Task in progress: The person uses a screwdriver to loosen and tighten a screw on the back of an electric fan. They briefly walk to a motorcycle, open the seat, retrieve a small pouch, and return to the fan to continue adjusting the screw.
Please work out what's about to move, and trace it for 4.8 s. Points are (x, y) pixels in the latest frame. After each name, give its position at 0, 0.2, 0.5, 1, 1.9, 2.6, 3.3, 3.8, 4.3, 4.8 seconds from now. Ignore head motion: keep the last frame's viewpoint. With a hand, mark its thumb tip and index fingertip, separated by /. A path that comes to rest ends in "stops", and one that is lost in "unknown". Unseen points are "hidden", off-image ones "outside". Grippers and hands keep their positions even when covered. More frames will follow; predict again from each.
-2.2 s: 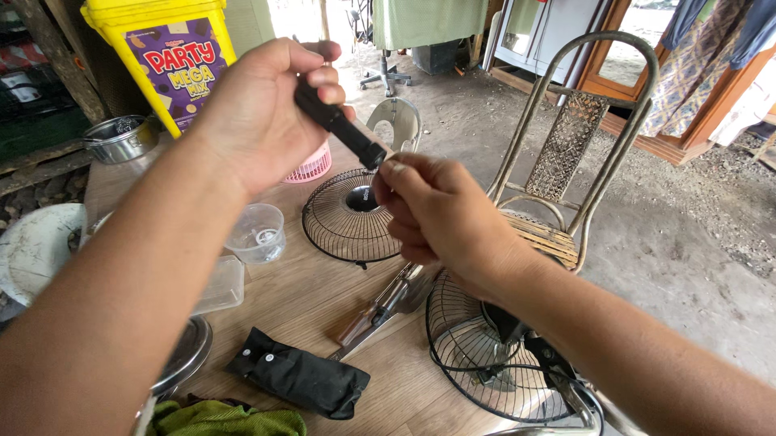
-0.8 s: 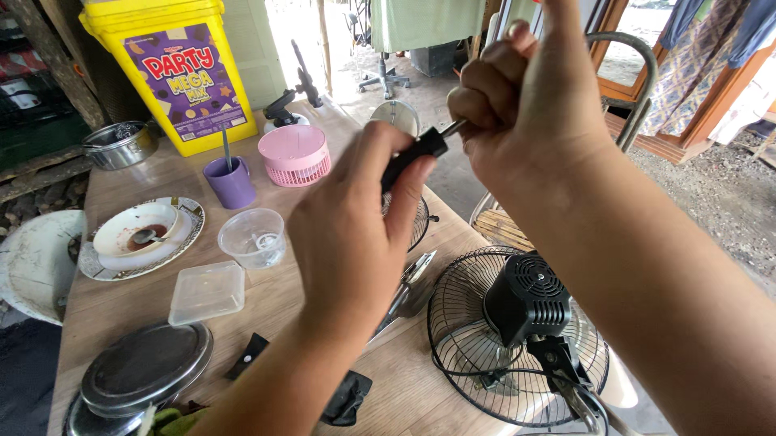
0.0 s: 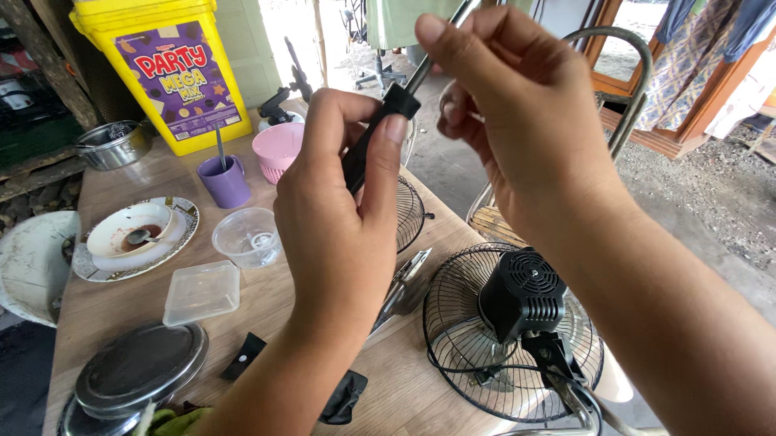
black-handled screwdriver: (388, 119) (394, 111) (398, 108) (390, 93) (405, 82) (416, 63) (421, 156) (530, 212) (537, 218) (535, 223)
left hand: (395, 121)/(373, 136) (405, 107)/(381, 132) (420, 109)/(395, 136) (408, 100)/(387, 119) (423, 87)/(407, 119) (422, 51)/(420, 116) (412, 147)/(405, 138) (556, 186)/(535, 191) (570, 199)/(549, 201) (568, 202)/(544, 193)
right hand: (441, 29)/(457, 61) (450, 12)/(455, 40) (458, 6)/(449, 28) outside outside outside/(478, 16) (497, 152)/(483, 161) (538, 245)/(535, 240) (546, 246)/(537, 243) (547, 251)/(537, 249)

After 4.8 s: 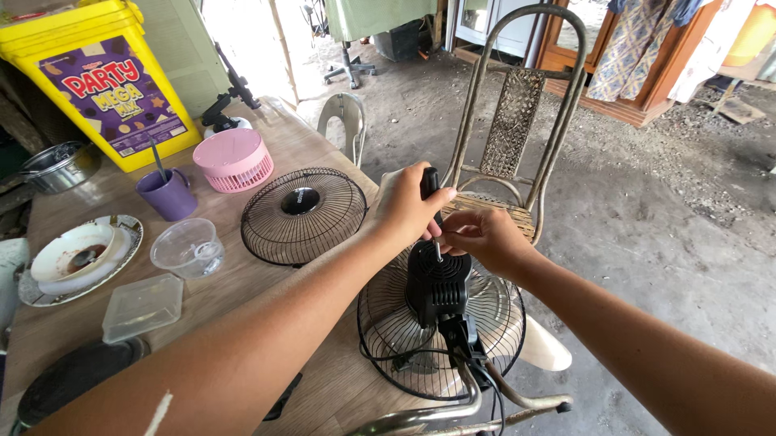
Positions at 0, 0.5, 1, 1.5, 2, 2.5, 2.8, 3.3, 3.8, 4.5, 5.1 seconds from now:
black-handled screwdriver: (433, 212) (434, 212) (436, 214) (441, 211) (441, 214) (445, 208) (457, 213) (448, 207) (443, 206) (447, 212) (438, 212)
left hand: (454, 190)/(439, 183) (456, 188)/(440, 183) (460, 195)/(441, 184) (459, 203)/(446, 200) (447, 197)/(439, 193) (458, 200)/(456, 192) (481, 179)/(445, 195) (452, 195)/(433, 199) (452, 194)/(442, 183) (450, 209)/(441, 193) (451, 202)/(439, 185)
right hand: (447, 237)/(441, 236) (446, 236)/(441, 235) (445, 243)/(441, 239) (448, 221)/(437, 206) (436, 229)/(441, 215) (447, 220)/(444, 211) (443, 218)/(461, 211) (445, 214)/(446, 204) (442, 215)/(444, 196) (460, 213)/(454, 204) (446, 212)/(433, 201)

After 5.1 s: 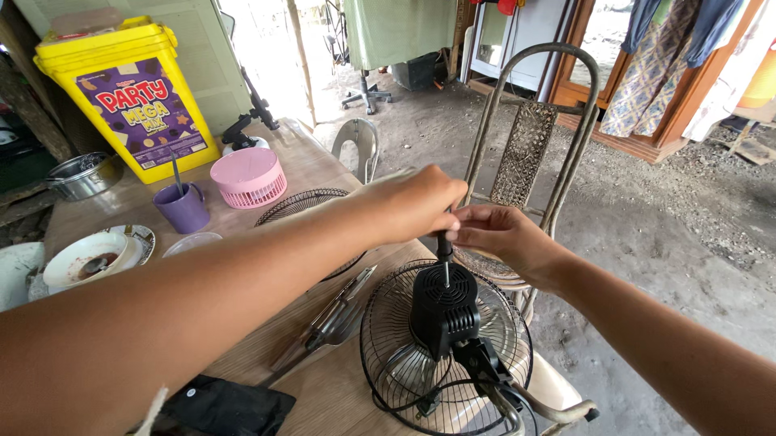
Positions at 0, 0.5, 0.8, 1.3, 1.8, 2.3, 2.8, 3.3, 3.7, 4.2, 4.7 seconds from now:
black-handled screwdriver: (445, 240) (460, 235) (448, 236) (451, 233) (460, 232) (454, 244) (449, 235) (446, 242) (447, 241) (442, 237) (443, 233)
left hand: (459, 230)/(448, 213) (471, 227)/(461, 204) (471, 210)/(433, 210) (458, 214)/(460, 204) (466, 221)/(472, 195) (485, 219)/(447, 211) (467, 221)/(441, 209) (473, 221)/(440, 212) (474, 213)/(433, 212) (463, 214)/(424, 213) (466, 209)/(428, 205)
right hand: (453, 240)/(441, 228) (456, 238)/(445, 232) (453, 237)/(458, 219) (461, 235)/(457, 222) (467, 223)/(455, 202) (452, 232)/(445, 221) (455, 235)/(448, 220) (452, 237)/(444, 226) (458, 241)/(452, 234) (452, 242)/(448, 222) (451, 242)/(444, 235)

